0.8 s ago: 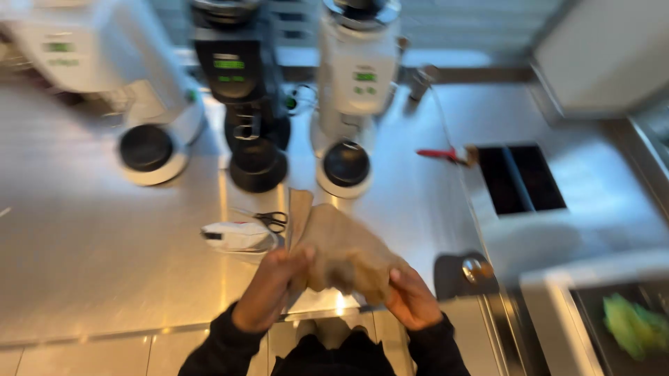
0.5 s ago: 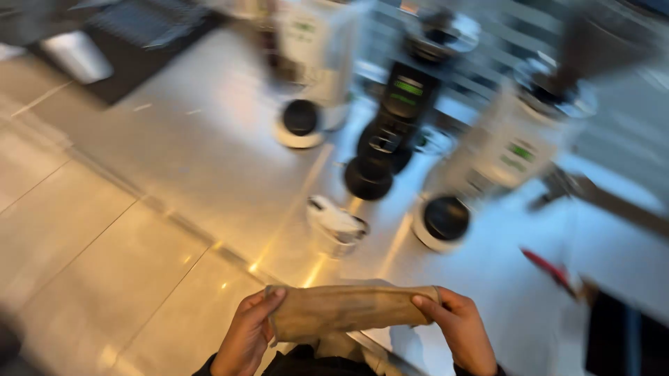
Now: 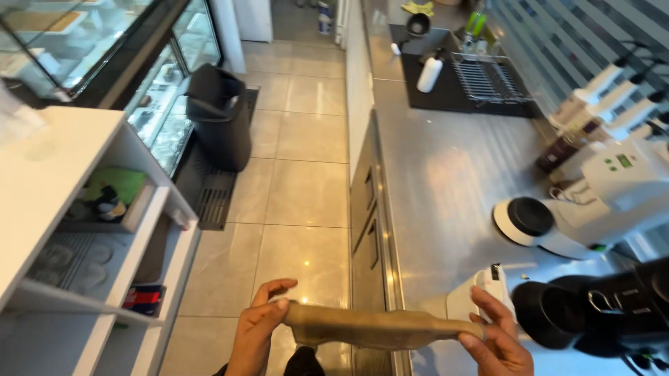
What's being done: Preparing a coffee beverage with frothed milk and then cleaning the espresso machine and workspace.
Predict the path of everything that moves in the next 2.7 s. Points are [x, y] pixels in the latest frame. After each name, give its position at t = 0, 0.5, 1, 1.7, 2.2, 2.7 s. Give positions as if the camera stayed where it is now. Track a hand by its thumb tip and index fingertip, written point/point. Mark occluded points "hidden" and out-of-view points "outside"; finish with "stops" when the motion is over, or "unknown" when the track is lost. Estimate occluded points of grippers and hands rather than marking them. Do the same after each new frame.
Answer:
brown cleaning cloth: [376, 327] [378, 303] outside outside outside hidden
left hand: [285, 305]/[297, 314] [343, 331]/[335, 303] outside [391, 373]/[395, 368] [316, 251]/[312, 256] [337, 203]/[344, 201]
right hand: [465, 337]/[466, 324] [419, 334]/[429, 310] outside outside [372, 284]/[383, 279] [494, 292]/[512, 294]

